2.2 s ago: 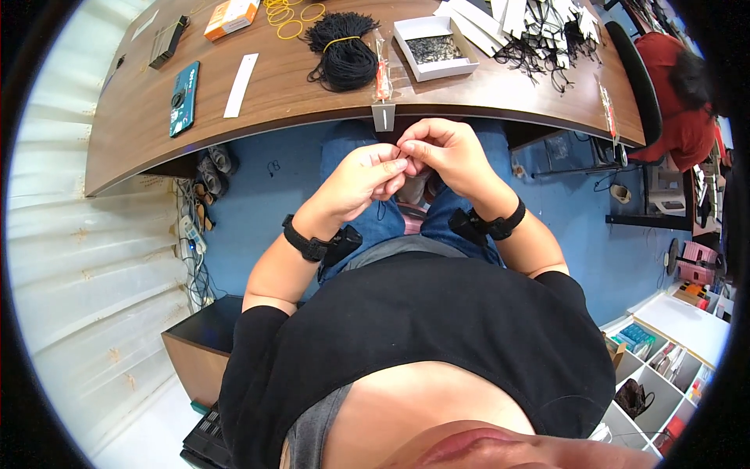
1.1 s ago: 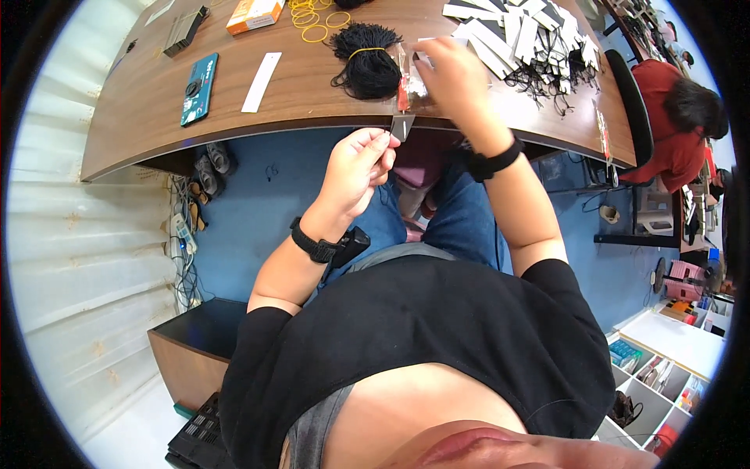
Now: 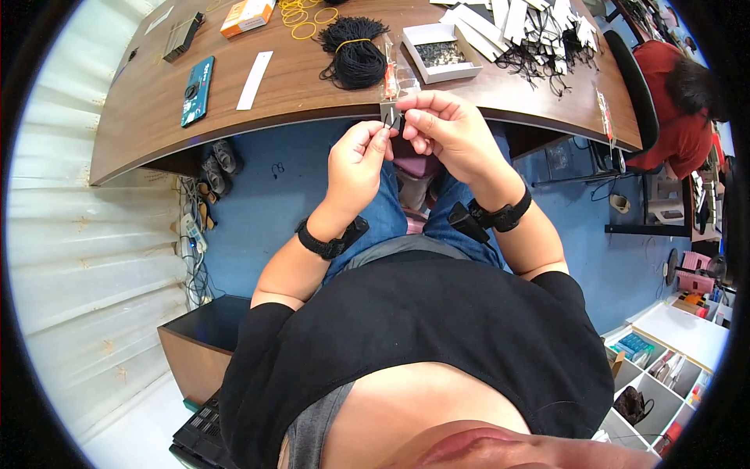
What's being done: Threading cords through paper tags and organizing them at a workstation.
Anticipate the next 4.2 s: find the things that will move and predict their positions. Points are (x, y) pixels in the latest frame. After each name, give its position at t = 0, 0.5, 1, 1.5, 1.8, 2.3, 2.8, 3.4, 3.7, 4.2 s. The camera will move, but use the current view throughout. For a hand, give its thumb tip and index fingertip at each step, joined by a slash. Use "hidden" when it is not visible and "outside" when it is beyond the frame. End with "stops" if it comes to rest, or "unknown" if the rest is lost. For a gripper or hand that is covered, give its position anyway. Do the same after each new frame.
thin black cord: (389, 122) (394, 128) (397, 140) (397, 143) (400, 145) (401, 143) (404, 145) (401, 157) stops
small dark bead: (402, 114) (404, 125) (401, 142) (402, 141) (404, 143) (404, 141) (413, 137) hidden hidden hidden
left hand: (385, 133)/(395, 134) (394, 139)/(399, 138) (396, 144)/(405, 148) (400, 148)/(406, 146) (403, 152)/(403, 152) (401, 151)/(401, 148) (399, 151)/(397, 151) (392, 146)/(404, 148) (403, 154)/(405, 149) (382, 143)/(389, 150)
right hand: (412, 113)/(400, 108) (411, 122)/(403, 110) (405, 148)/(397, 131) (407, 142)/(403, 143) (411, 146)/(406, 144) (416, 148)/(413, 135) (428, 144)/(433, 139) (411, 167)/(415, 163) (416, 158)/(419, 153) (421, 163)/(424, 158)

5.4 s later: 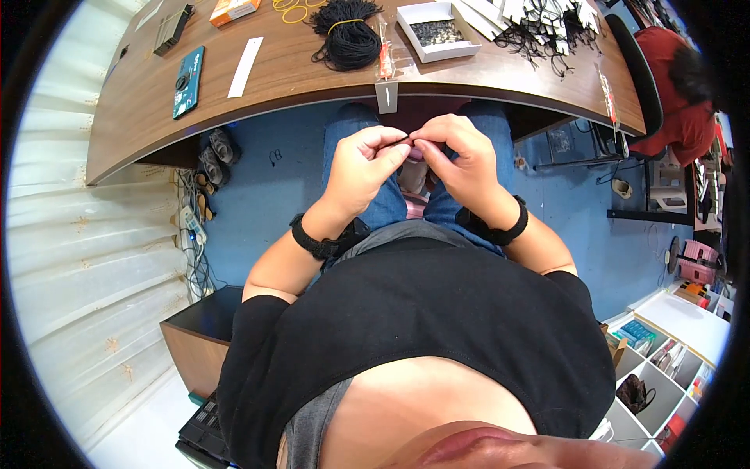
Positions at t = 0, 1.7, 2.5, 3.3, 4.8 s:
thin black cord: (398, 142) (396, 138) (409, 132) (415, 134) (411, 123)
left hand: (409, 149)/(412, 140) (401, 149)/(400, 139) (401, 131)/(410, 131) (410, 142)/(414, 136) (383, 128)/(386, 126)
right hand: (418, 149)/(419, 141) (411, 147)/(413, 141) (421, 140)/(420, 131) (425, 145)/(431, 137) (437, 127)/(435, 124)

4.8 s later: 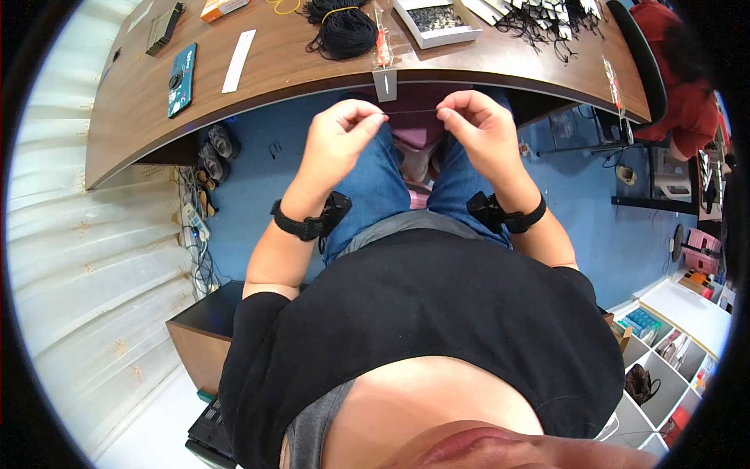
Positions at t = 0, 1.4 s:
thin black cord: (411, 111) (392, 114)
right hand: (439, 115)/(437, 112) (399, 122)/(402, 115)

